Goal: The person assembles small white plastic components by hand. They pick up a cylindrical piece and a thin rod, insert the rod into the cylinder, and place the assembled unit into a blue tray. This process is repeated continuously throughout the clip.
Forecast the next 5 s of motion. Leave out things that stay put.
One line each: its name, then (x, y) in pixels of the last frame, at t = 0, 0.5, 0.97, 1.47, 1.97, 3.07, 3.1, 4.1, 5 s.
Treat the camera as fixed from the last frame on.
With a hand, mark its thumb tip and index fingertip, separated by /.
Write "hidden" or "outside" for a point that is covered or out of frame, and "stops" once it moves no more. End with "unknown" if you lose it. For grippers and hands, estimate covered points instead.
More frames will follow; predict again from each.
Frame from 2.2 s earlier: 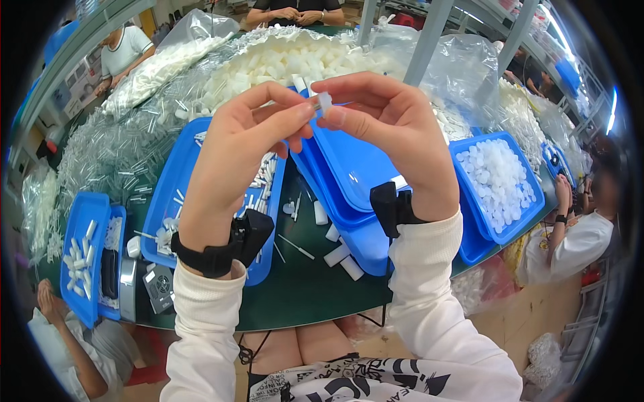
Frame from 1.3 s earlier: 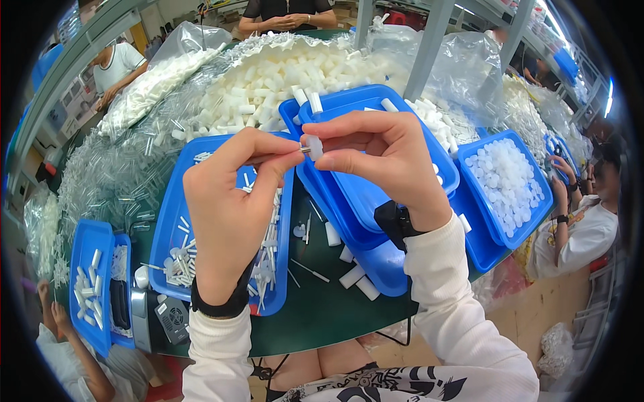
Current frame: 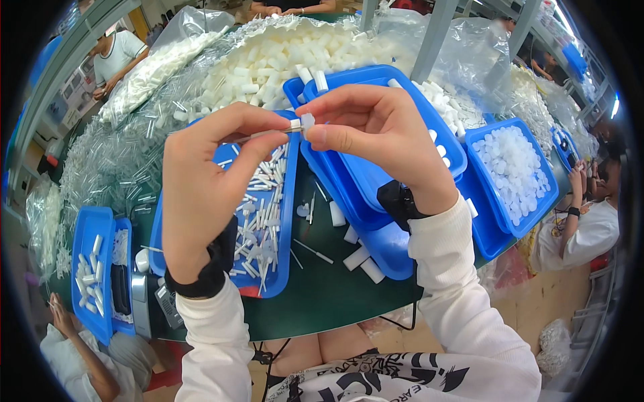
translucent round plastic cap: hidden hidden hidden hidden hidden hidden hidden (352, 110) (311, 131)
left hand: (273, 139)/(280, 124) (198, 148)/(201, 137) (195, 122)/(200, 123) (197, 106)/(201, 113) (252, 140)/(257, 136) (282, 126)/(291, 138) (287, 128)/(294, 140) (284, 136)/(288, 136) (296, 152)/(295, 138)
right hand: (315, 135)/(309, 119) (247, 210)/(246, 199) (265, 178)/(265, 169) (280, 175)/(278, 172) (272, 140)/(274, 133) (496, 159)/(497, 150) (497, 161)/(498, 152) (351, 126)/(337, 90) (316, 148)/(308, 122)

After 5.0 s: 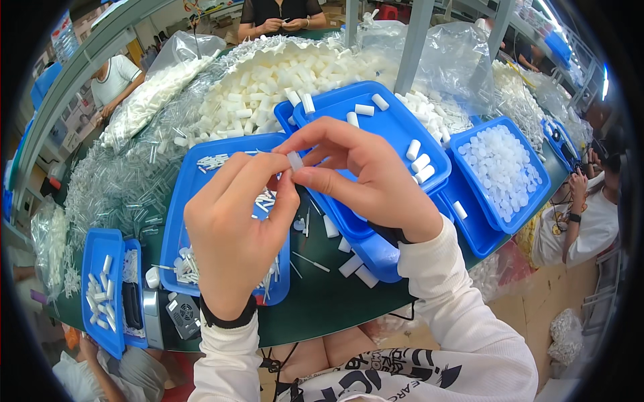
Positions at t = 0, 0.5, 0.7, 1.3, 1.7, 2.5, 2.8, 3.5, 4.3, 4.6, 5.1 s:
translucent round plastic cap: (295, 161) (311, 155) (316, 153) (310, 155) (307, 162) hidden hidden hidden hidden hidden hidden
white rod with metal tip: (289, 160) (291, 162) (298, 163) (299, 160) (270, 179) hidden hidden hidden hidden hidden hidden
left hand: (284, 178)/(282, 167) (275, 170)/(276, 161) (284, 170)/(282, 161) (288, 165)/(287, 157) (266, 192)/(263, 169) (103, 191)/(123, 181) (77, 212)/(94, 201) (72, 214)/(88, 199) (198, 152)/(209, 145) (260, 165)/(269, 157) (262, 196)/(295, 199)
right hand: (299, 175)/(293, 153) (321, 171)/(309, 137) (324, 172)/(312, 134) (318, 166)/(309, 143) (313, 175)/(308, 153) (242, 202)/(236, 195) (208, 241)/(206, 236) (208, 231)/(204, 226) (209, 181)/(207, 168) (280, 192)/(276, 162) (480, 164)/(485, 159)

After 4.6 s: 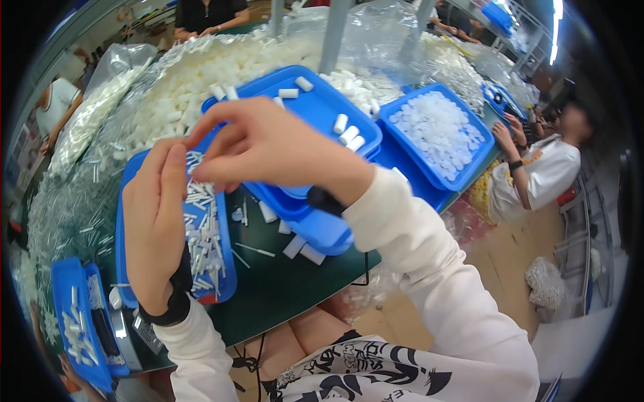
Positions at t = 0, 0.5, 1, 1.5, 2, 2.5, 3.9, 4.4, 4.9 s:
translucent round plastic cap: hidden hidden hidden hidden (206, 140) (216, 135) (202, 161) (209, 139) (210, 145)
white rod with metal tip: hidden hidden hidden hidden hidden hidden hidden (182, 161) (199, 152)
left hand: (181, 154)/(191, 146) (185, 182)/(218, 182) (68, 181)/(73, 188) (173, 162)/(177, 162) (180, 159)/(188, 158) (189, 167)/(200, 163) (186, 174)/(186, 165) (191, 164)/(190, 149) (191, 163)/(188, 148)
right hand: (204, 178)/(200, 151) (419, 131)/(424, 126) (421, 121)/(424, 117) (318, 59)/(309, 58) (214, 158)/(202, 127) (226, 137)/(213, 111) (214, 172)/(199, 140) (218, 151)/(207, 122) (220, 153)/(209, 134)

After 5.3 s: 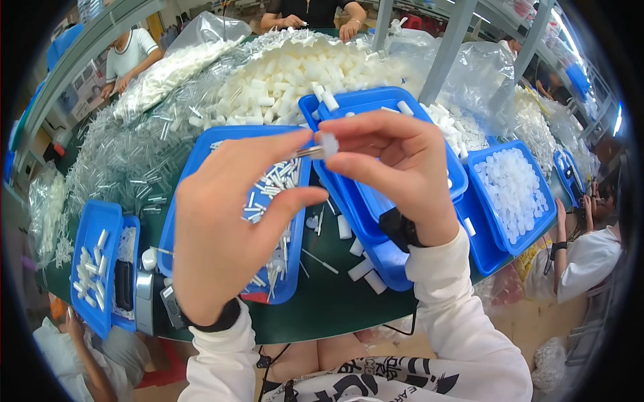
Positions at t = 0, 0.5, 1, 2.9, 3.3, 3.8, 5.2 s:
translucent round plastic cap: (328, 147) (293, 176) (235, 182) hidden (225, 204) (233, 202) (274, 172)
white rod with metal tip: (305, 153) (263, 184) (198, 186) hidden (271, 179) (278, 183) (326, 163)
thin white plastic tube: hidden hidden hidden hidden (328, 155) (337, 173) (374, 161)
left hand: (295, 188)/(294, 142) (236, 199)/(238, 182) (174, 205)/(173, 182) (194, 153)/(206, 116) (262, 180)/(270, 160) (279, 187)/(281, 169) (276, 190)/(275, 147)
right hand: (337, 163)/(331, 129) (307, 199)/(299, 159) (248, 204)/(238, 155) (331, 171)/(326, 170) (365, 173)/(350, 167) (371, 178)/(358, 153) (358, 165)/(359, 150)

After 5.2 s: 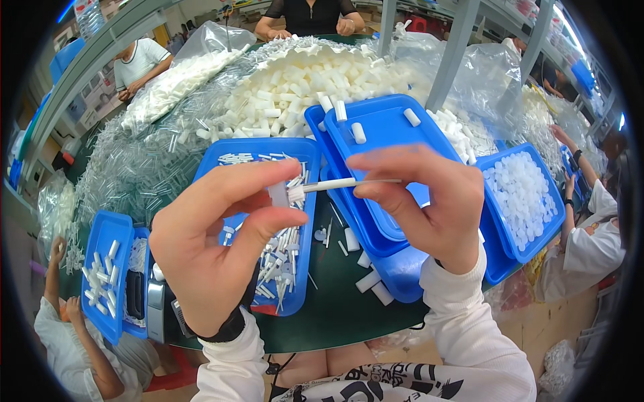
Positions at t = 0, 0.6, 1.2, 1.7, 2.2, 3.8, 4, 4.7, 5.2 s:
translucent round plastic cap: (280, 195) (279, 202) (268, 196) (269, 200) (270, 203) (207, 211) (200, 264) hidden hidden
white rod with metal tip: (331, 185) (326, 193) (319, 185) (328, 196) (318, 182) (249, 206) (252, 246) (296, 238) (290, 242)
thin white plastic tube: (379, 182) (362, 183) (345, 184) (350, 180) (355, 176) (278, 204) (289, 210) (326, 232) (317, 241)
left hand: (282, 212)/(280, 170) (275, 212)/(282, 173) (290, 195)/(291, 174) (296, 204)/(302, 190) (286, 194)/(294, 181) (226, 220)/(223, 203) (215, 255)/(210, 244) (254, 245)/(262, 234) (247, 247)/(253, 236)
right hand: (363, 185)/(364, 171) (356, 183)/(351, 201) (354, 188)/(348, 189) (358, 194)/(356, 201) (367, 167)/(355, 185) (284, 214)/(285, 214) (290, 250)/(285, 245) (330, 234)/(330, 241) (316, 252)/(321, 253)

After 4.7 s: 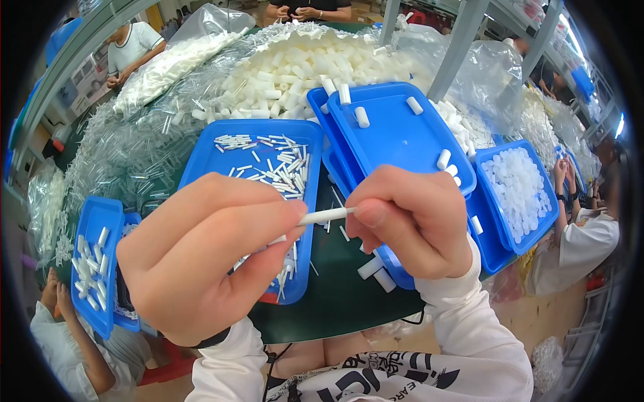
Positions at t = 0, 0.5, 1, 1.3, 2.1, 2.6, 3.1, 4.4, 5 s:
translucent round plastic cap: hidden hidden (242, 226) (249, 209) (256, 183) (256, 183) hidden hidden hidden
white rod with metal tip: (321, 216) (315, 221) (311, 208) (309, 191) (304, 173) (294, 176) hidden hidden hidden
thin white plastic tube: (351, 210) (343, 219) (362, 209) (336, 190) (334, 169) (322, 172) hidden hidden hidden
thin white rod: hidden hidden hidden hidden hidden hidden hidden (237, 156) (259, 188)
left hand: (271, 224)/(287, 210) (264, 227)/(278, 212) (269, 214)/(276, 196) (267, 202)/(277, 184) (279, 199)/(271, 167) (266, 212)/(247, 148) (163, 165)/(151, 150) (194, 171)/(186, 140) (251, 193)/(249, 178)
right hand: (357, 213)/(354, 220) (343, 231)/(344, 233) (387, 212)/(360, 189) (342, 198)/(346, 206) (336, 184)/(339, 172) (302, 199)/(302, 179) (260, 223)/(256, 216) (268, 159)/(271, 151) (284, 199)/(287, 183)

